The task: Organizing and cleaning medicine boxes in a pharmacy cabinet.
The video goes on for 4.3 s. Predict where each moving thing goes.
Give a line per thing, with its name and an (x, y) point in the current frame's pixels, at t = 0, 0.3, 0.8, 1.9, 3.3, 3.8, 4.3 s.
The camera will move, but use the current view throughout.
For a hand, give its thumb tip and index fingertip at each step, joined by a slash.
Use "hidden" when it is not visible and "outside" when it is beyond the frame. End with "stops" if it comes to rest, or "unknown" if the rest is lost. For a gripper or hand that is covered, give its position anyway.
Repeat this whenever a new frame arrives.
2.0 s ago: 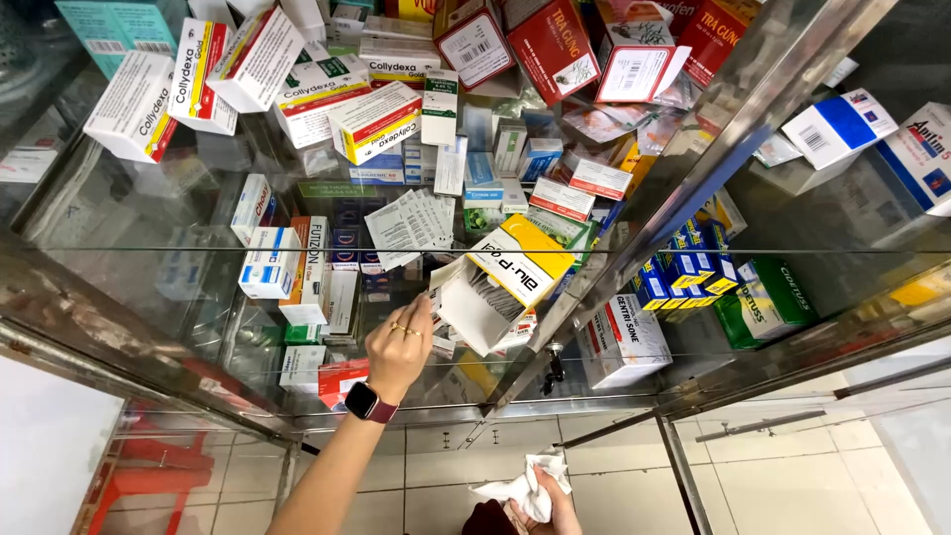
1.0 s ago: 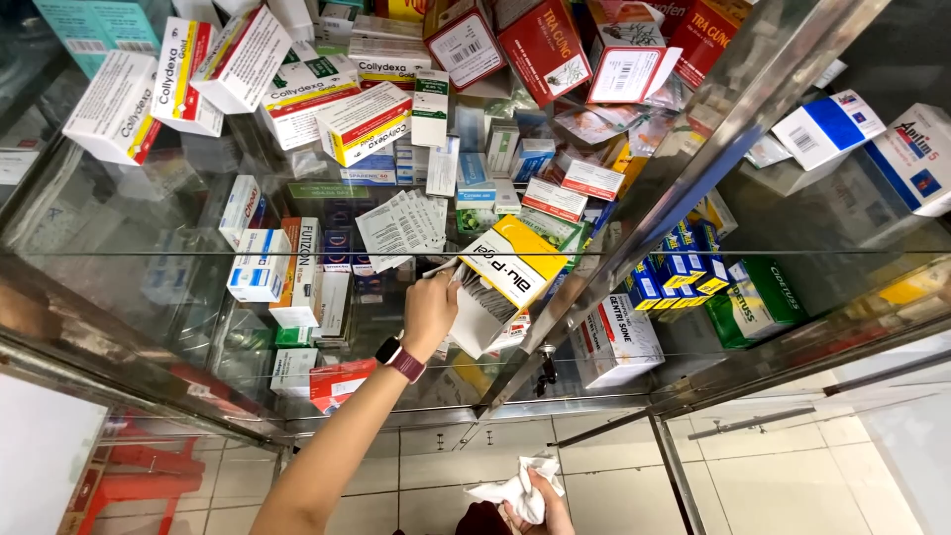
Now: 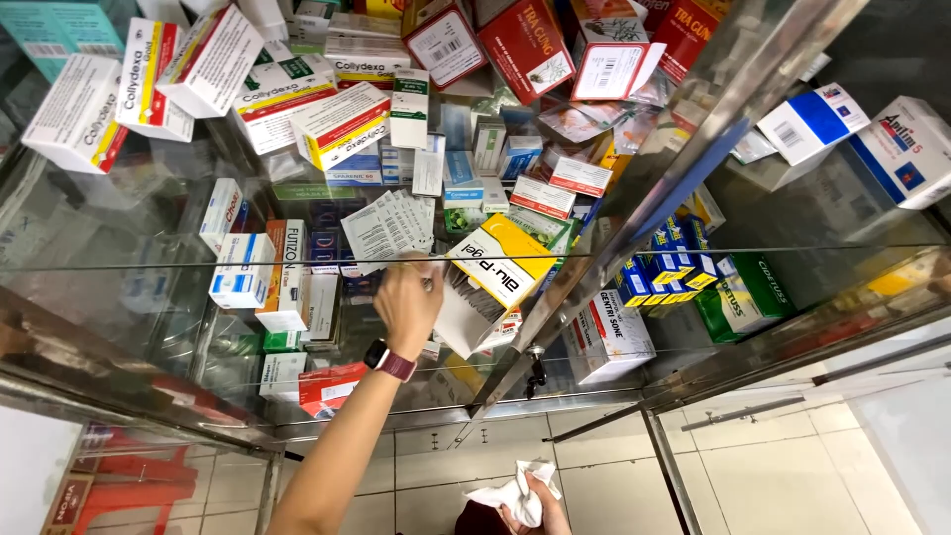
yellow and white Alu-P gel box: (490, 276) (489, 275) (486, 275) (460, 298) (463, 255) stops
white cleaning cloth: (519, 493) (519, 494) (515, 499) (501, 504) hidden hidden (458, 499)
left hand: (434, 271)/(423, 269) (434, 268)/(423, 255) (443, 270)/(430, 229) (414, 291)/(413, 279) (390, 256)/(366, 220) (338, 273)/(334, 266) (420, 494)/(417, 479)
right hand: (529, 474)/(520, 474) (530, 473)/(520, 474) (526, 478)/(516, 479) (510, 483)/(503, 482) unknown

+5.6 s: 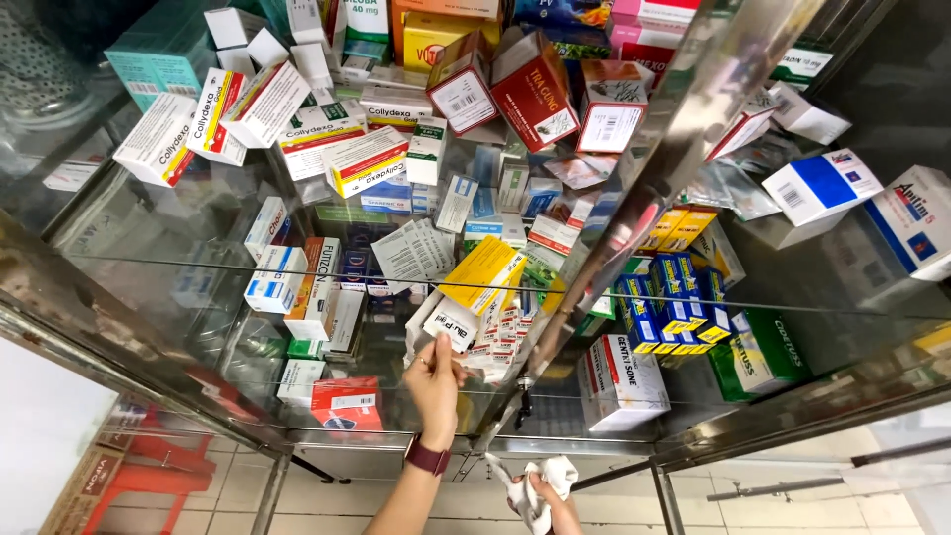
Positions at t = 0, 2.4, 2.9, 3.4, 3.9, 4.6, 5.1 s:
white cleaning cloth: (538, 490) hidden (441, 439) (399, 479) (447, 481) (460, 488) (462, 484)
white and yellow Alu-P gel sachet: hidden (410, 402) (386, 457) (389, 464) (392, 470) (425, 340) (447, 307)
left hand: (444, 344)/(457, 350) (363, 433)/(369, 417) (370, 436)/(374, 436) (385, 461)/(390, 452) (361, 434)/(361, 444) (401, 368)/(403, 368) (429, 314)/(447, 319)

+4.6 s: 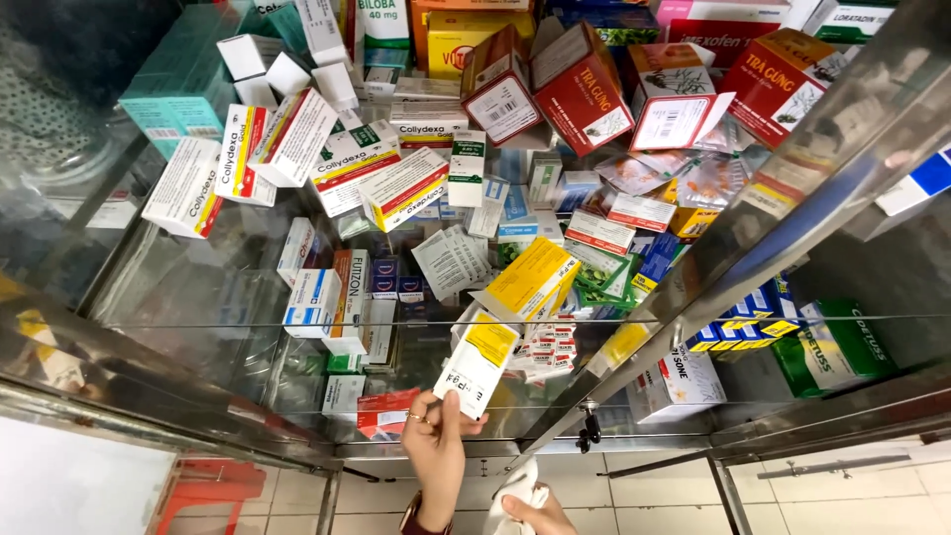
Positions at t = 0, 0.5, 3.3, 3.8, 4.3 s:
white cleaning cloth: (514, 501) (515, 497) hidden hidden (493, 474)
white and yellow Alu-P gel sachet: (475, 364) (494, 327) hidden hidden hidden
left hand: (453, 397)/(455, 395) (476, 336)/(495, 339) unknown

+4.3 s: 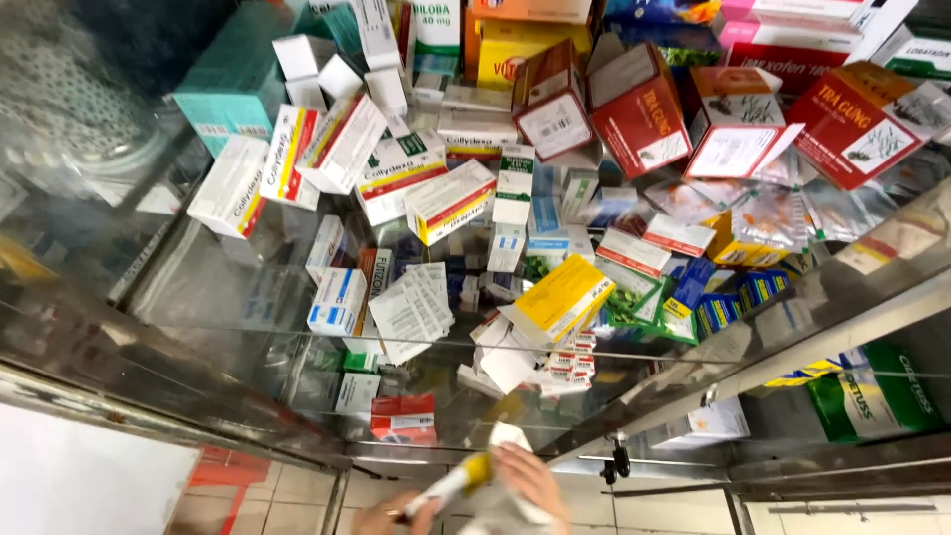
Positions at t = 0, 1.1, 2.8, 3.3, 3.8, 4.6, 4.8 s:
white cleaning cloth: (508, 490) (525, 523) hidden hidden (517, 474) (527, 499) (529, 481)
white and yellow Alu-P gel sachet: (450, 484) (455, 400) hidden hidden hidden hidden hidden
white and yellow Alu-P gel sachet: hidden hidden hidden hidden (437, 496) (462, 516) (452, 437)
right hand: (504, 493)/(497, 464) (519, 497)/(523, 483) unknown

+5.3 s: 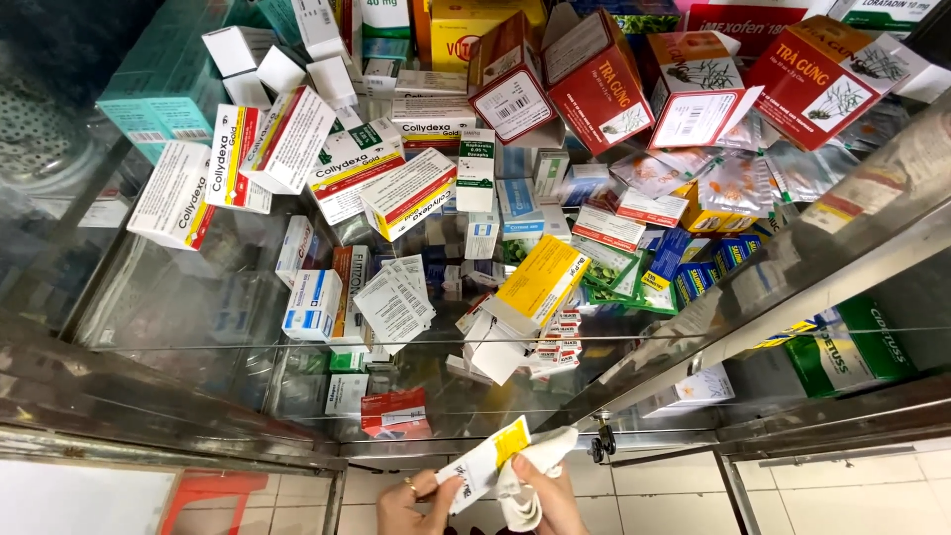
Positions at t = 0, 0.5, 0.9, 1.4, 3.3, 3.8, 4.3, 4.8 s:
white cleaning cloth: (529, 479) (514, 490) (519, 492) (514, 486) hidden (499, 469) (496, 485) (535, 478)
white and yellow Alu-P gel sachet: (484, 462) (494, 385) (493, 354) (501, 328) hidden hidden hidden hidden
white and yellow Alu-P gel sachet: hidden hidden hidden hidden hidden (440, 493) (474, 498) (488, 464)
left hand: (456, 482)/(457, 479) (462, 417)/(473, 410) (474, 373)/(482, 362) (512, 334)/(510, 326) (393, 346)/(374, 319) (425, 457)/(428, 451) (472, 457)/(467, 466) (471, 451)/(472, 455)
right hand: (520, 462)/(519, 444) (505, 480)/(504, 469) (510, 483)/(504, 474) (503, 481)/(495, 473) unknown

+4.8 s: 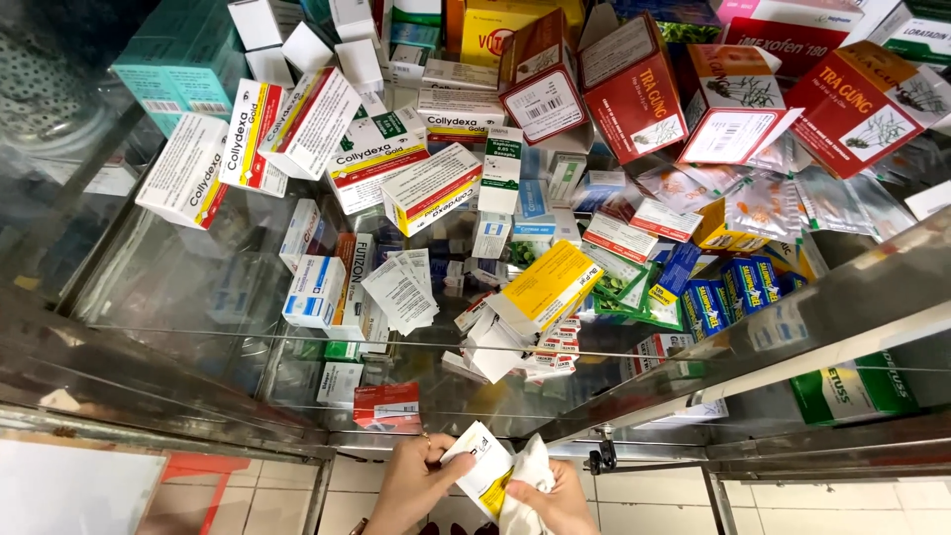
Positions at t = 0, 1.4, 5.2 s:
white and yellow Alu-P gel sachet: (481, 467) (501, 352) hidden
left hand: (466, 453)/(467, 457) (488, 379)/(504, 372) (414, 330)/(381, 285)

